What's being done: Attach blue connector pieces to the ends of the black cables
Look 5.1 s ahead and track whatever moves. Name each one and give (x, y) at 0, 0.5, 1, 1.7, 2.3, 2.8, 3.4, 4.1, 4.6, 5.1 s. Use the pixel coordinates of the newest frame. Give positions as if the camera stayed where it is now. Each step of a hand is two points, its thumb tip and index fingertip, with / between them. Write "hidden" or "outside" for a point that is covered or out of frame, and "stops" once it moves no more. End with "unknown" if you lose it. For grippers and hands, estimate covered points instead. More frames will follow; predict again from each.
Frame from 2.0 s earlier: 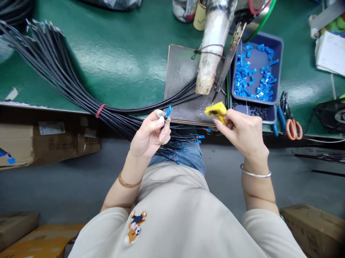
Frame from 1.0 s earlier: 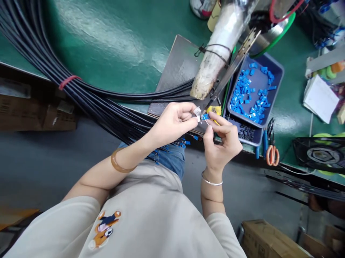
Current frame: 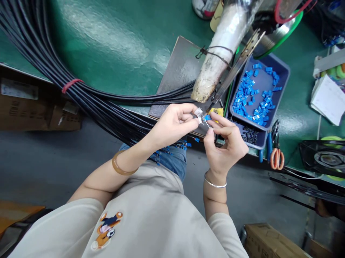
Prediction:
blue connector: (207, 118) (207, 120) (213, 162) (202, 131) (209, 133) (208, 129) (207, 127) (205, 133) (206, 132) (205, 123)
black cable: (194, 117) (194, 120) (203, 155) (179, 135) (188, 135) (186, 134) (186, 134) (186, 135) (186, 131) (189, 122)
left hand: (202, 122)/(199, 125) (201, 124)/(198, 125) (206, 165)/(196, 174) (192, 138)/(190, 137) (199, 137)/(202, 136) (197, 136)/(197, 139) (195, 135)/(195, 138) (198, 140)/(195, 144) (198, 135)/(197, 139) (201, 126)/(193, 133)
right hand: (209, 131)/(210, 135) (209, 132)/(210, 136) (280, 150)/(274, 155) (206, 133)/(208, 135) (213, 136)/(212, 134) (206, 136)/(205, 138) (204, 135)/(202, 135) (203, 136)/(204, 139) (216, 133)/(215, 129) (206, 136)/(208, 137)

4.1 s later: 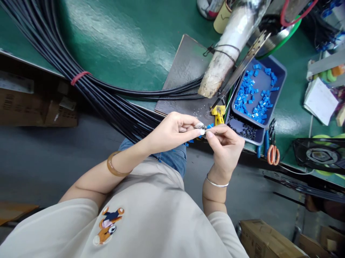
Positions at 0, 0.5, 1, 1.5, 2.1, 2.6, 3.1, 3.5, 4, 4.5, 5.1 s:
blue connector: (210, 127) (211, 126) (209, 118) (211, 113) (209, 115) (211, 114) (211, 115) (210, 118) (211, 115) (209, 117) (210, 118)
black cable: (192, 129) (191, 125) (194, 117) (196, 111) (195, 111) (195, 111) (193, 114) (193, 114) (194, 113) (192, 115) (194, 117)
thin solder wire: hidden hidden (211, 124) (213, 117) (212, 119) (214, 118) (214, 118) (214, 120) (215, 118) (213, 120) (213, 121)
left hand: (205, 133)/(201, 137) (203, 128)/(202, 133) (206, 120)/(199, 127) (207, 114)/(205, 119) (205, 114)/(203, 119) (205, 114)/(204, 120) (206, 114)/(203, 121) (206, 117)/(201, 122) (208, 114)/(204, 121) (206, 118)/(202, 123) (209, 121)/(203, 128)
right hand: (209, 130)/(209, 133) (221, 127)/(220, 124) (211, 130)/(213, 131) (214, 123)/(217, 125) (212, 125)/(215, 126) (214, 123)/(216, 124) (213, 124)/(215, 123) (213, 125)/(215, 125) (214, 124)/(215, 124) (213, 126)/(215, 127) (213, 127)/(215, 127)

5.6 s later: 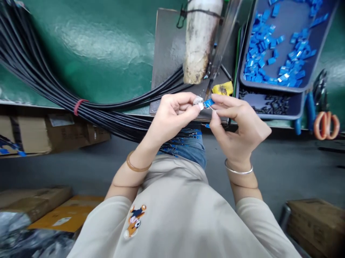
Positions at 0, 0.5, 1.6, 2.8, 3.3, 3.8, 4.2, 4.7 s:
blue connector: (209, 103) (207, 100) (177, 164) stops
black cable: (191, 105) (191, 103) (169, 158) stops
black cable: hidden hidden (163, 99) (181, 120) (189, 122) (188, 123) (185, 123) (185, 124)
thin solder wire: (212, 109) (211, 104) (317, 102) (268, 89) (221, 95) (220, 94) (216, 96) (215, 97)
left hand: (207, 106)/(203, 112) (208, 100)/(203, 107) (173, 106)/(174, 105) (200, 127)/(192, 124) (207, 128)/(198, 127) (205, 126)/(197, 125) (207, 129)/(195, 129) (207, 135)/(196, 131)
right hand: (216, 115)/(212, 117) (216, 110)/(212, 111) (330, 123)/(299, 130) (278, 102)/(284, 98) (207, 123)/(206, 121) (207, 122)/(206, 125) (206, 120)/(204, 119) (202, 124)/(201, 124)

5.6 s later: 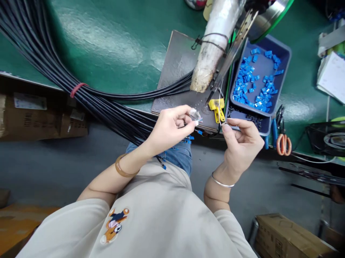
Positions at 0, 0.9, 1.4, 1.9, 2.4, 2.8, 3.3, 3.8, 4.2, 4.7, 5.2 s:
black cable: (189, 122) (189, 122) (187, 125) (186, 129) (184, 160) (181, 121) (181, 120) (186, 121) (190, 118) stops
blue connector: hidden hidden hidden hidden hidden hidden hidden hidden (216, 117) (207, 121) (205, 123)
thin solder wire: (220, 111) (216, 106) (216, 105) (215, 105) (241, 126) (260, 85) (260, 70) hidden hidden hidden hidden
small black sleeve: hidden (204, 122) (204, 124) (203, 128) (190, 169) (190, 117) hidden hidden hidden hidden hidden
left hand: (198, 124)/(198, 124) (204, 124)/(198, 127) (200, 127)/(200, 131) (196, 131)/(194, 131) (184, 164)/(184, 168) (190, 125)/(186, 124) (191, 128)/(188, 123) (197, 126)/(193, 125) (202, 126)/(196, 126) (200, 127)/(197, 129) (203, 123)/(193, 125)
right hand: (224, 124)/(228, 120) (207, 122)/(204, 121) (208, 123)/(204, 124) (205, 127)/(207, 128) (255, 141)/(267, 130) (257, 102)/(260, 102) (250, 84)/(255, 89) (277, 97)/(280, 99) (216, 124)/(216, 124) (211, 124)/(211, 125) (208, 128)/(209, 130)

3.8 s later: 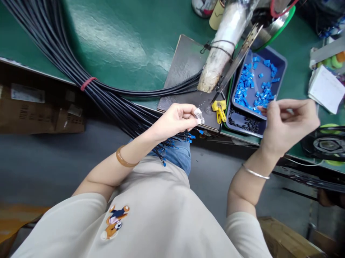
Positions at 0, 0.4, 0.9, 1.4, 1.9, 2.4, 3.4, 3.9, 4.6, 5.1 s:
black cable: (192, 118) (197, 116) (196, 117) (197, 115) (196, 116) (198, 110) (200, 102) stops
blue connector: hidden (220, 116) (212, 119) (210, 121) (213, 119) (210, 111) (213, 105) stops
left hand: (202, 124)/(199, 123) (207, 123)/(202, 123) (205, 125)/(202, 126) (208, 121)/(199, 123) (204, 122)/(201, 123) (208, 115)/(203, 118) (207, 107)/(207, 110) (206, 110)/(206, 112) stops
right hand: (275, 101)/(277, 103) (220, 123)/(220, 122) (216, 123)/(216, 123) (213, 126)/(214, 127) (218, 125)/(219, 125) (212, 120)/(214, 122) (214, 114)/(213, 116) stops

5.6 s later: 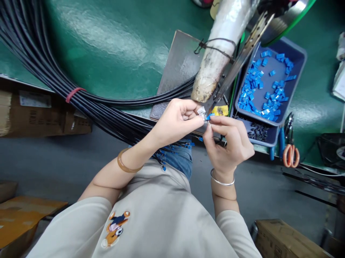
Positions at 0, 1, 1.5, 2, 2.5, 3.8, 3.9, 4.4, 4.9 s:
black cable: (194, 115) (195, 115) (195, 115) (193, 116) (192, 119) (186, 136) (187, 134) (187, 128) (187, 131)
blue connector: (209, 118) (210, 117) (211, 118) (209, 118) (208, 120) (208, 136) (209, 136) (209, 129) (207, 134)
left hand: (203, 122)/(201, 125) (203, 121)/(202, 125) (203, 121)/(200, 126) (204, 122)/(200, 126) (204, 123)/(200, 128) (199, 141)/(197, 141) (200, 138)/(198, 141) (200, 132)/(191, 141) (199, 136)/(192, 142)
right hand: (209, 126)/(208, 129) (212, 129)/(214, 130) (213, 126)/(211, 129) (213, 128)/(212, 132) (211, 129)/(212, 134) (210, 131)/(209, 134) (213, 132)/(211, 132) (205, 140)/(201, 130) (202, 139)/(208, 128)

